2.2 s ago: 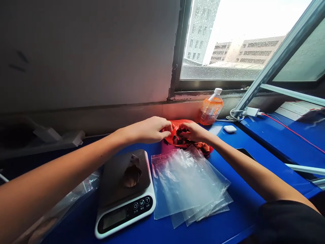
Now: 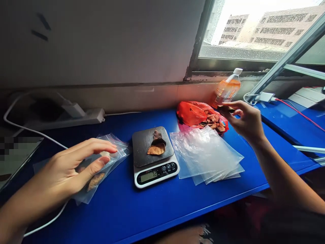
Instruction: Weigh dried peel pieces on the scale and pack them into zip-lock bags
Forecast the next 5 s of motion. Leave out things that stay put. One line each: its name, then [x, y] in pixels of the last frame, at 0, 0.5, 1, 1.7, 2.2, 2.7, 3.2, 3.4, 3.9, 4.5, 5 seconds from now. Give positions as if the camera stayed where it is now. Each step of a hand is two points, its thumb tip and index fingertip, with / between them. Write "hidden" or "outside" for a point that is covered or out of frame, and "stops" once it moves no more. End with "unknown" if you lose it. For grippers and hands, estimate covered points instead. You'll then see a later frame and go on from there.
small twisted peel piece: [225, 109] [145, 139] [149, 142] stops
small tan peel chip: hidden hidden [143, 137] [143, 137] [143, 137] [130, 127] [121, 134] [131, 138] [168, 142] [213, 118] hidden
left hand: [109, 158]/[114, 153] [115, 164]/[119, 161] [115, 146]/[122, 142] [174, 131]/[172, 132] [129, 136]/[130, 138] [128, 130]/[126, 132] [116, 134]/[117, 133] [126, 142]/[128, 139] [163, 142]/[167, 144] [102, 139]/[109, 134] [101, 149]/[114, 155]
right hand: [221, 112]/[222, 106] [146, 141]/[138, 142] [150, 114]/[147, 107] [159, 85]/[161, 85] [195, 122]/[197, 123] [194, 125]/[194, 127] [194, 128]/[193, 130] [192, 134]/[188, 130] [170, 145]/[169, 146] [214, 117]/[212, 114] [182, 140]/[179, 140]

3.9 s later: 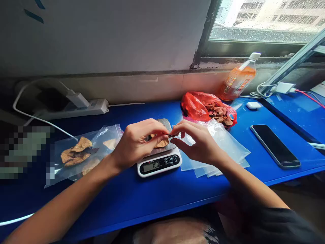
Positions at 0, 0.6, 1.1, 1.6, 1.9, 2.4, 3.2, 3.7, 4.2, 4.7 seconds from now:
small tan peel chip: [170, 134] [220, 110] hidden hidden hidden hidden hidden hidden hidden hidden
clear zip-lock bag: [216, 144] [216, 144] [216, 144] [216, 144] [199, 141] [204, 147] [209, 148] [207, 147] [168, 190] hidden
left hand: [165, 134]/[169, 136] [104, 129]/[110, 124] [103, 140]/[115, 146] [123, 140]/[136, 140] [123, 139]/[136, 140] [123, 137]/[134, 139] [123, 139]/[135, 140] [123, 140]/[135, 140] [137, 159]/[153, 160] [164, 179]/[161, 174]
right hand: [172, 138]/[171, 139] [221, 109]/[219, 105] [185, 132]/[182, 132] [185, 130]/[185, 129] [184, 127]/[178, 126] [186, 129]/[179, 123] [189, 126]/[184, 123] [190, 123]/[184, 120] [201, 130]/[204, 125] [166, 170]/[165, 170]

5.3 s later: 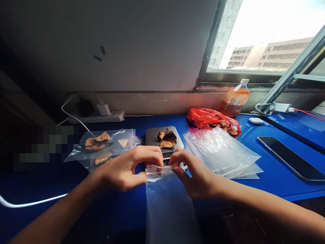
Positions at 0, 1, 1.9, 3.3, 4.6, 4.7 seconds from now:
broad orange-tan peel piece: [167, 144] hidden [170, 138] [124, 182] hidden hidden
clear zip-lock bag: [170, 209] [150, 168] [132, 168] [130, 168] [132, 162] [136, 162]
left hand: [152, 177]/[157, 178] [162, 168]/[158, 127] [161, 154]/[156, 125] [158, 151]/[154, 124] [160, 151]/[148, 119] [160, 154]/[151, 121]
right hand: [174, 169]/[171, 169] [145, 150]/[144, 148] [178, 135]/[174, 129] [170, 137]/[164, 138] [149, 157]/[159, 154] [150, 154]/[161, 154]

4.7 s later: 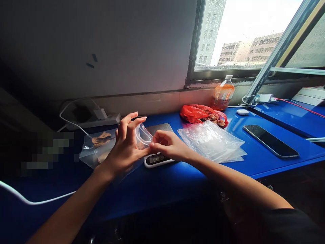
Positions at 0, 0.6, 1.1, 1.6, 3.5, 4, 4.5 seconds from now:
dark curled peel piece: hidden [159, 155] [162, 171] [171, 179] hidden hidden hidden
broad orange-tan peel piece: hidden [158, 179] [162, 194] [165, 208] hidden hidden hidden
clear zip-lock bag: [135, 156] [150, 159] [153, 177] [159, 188] [105, 139] stops
pale curled peel piece: hidden hidden hidden hidden [211, 118] [212, 117] [206, 111]
left hand: [156, 148]/[145, 119] [138, 128]/[135, 124] [151, 140]/[143, 135] [158, 145]/[154, 137] [120, 124]/[121, 121] [124, 126]/[125, 123] [128, 128]/[130, 127]
right hand: [147, 148]/[157, 147] [163, 131]/[164, 122] [160, 141]/[157, 133] [158, 149]/[157, 139] [214, 119]/[211, 118] [216, 121]/[212, 116] [211, 112]/[205, 105]

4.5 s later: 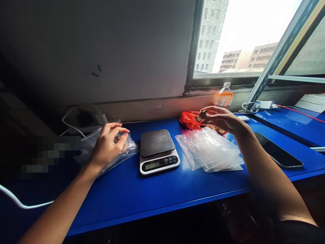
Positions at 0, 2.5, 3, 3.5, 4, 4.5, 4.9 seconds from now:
pale curled peel piece: [203, 117] [158, 141] stops
large brown peel piece: hidden hidden hidden [211, 121] [209, 115] [200, 115] [197, 120]
left hand: [126, 134]/[128, 133] [139, 146]/[141, 144] [139, 147]/[141, 145] [140, 147]/[141, 145] [139, 148]/[141, 146] stops

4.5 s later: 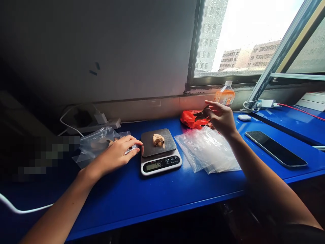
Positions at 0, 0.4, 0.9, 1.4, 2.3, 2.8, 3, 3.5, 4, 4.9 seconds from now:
large brown peel piece: [202, 114] [199, 119] [181, 140] [180, 139] [168, 146] [167, 147] [168, 148] [160, 140] [163, 143] [164, 143]
left hand: [140, 149]/[143, 147] [140, 149]/[143, 148] [140, 149]/[144, 149] [140, 148]/[143, 145] [173, 144]/[167, 145] [175, 144]/[168, 145] [176, 145]/[168, 148] [163, 134]/[158, 134] [167, 139]/[161, 140] [165, 138]/[158, 140]
right hand: [206, 110]/[204, 102] [199, 117]/[195, 112] [184, 140]/[179, 137] [183, 138]/[176, 136] [170, 144]/[164, 137] [171, 144]/[163, 139] [171, 144]/[162, 141] [170, 145]/[165, 136] [169, 145]/[170, 148] [173, 145]/[170, 144]

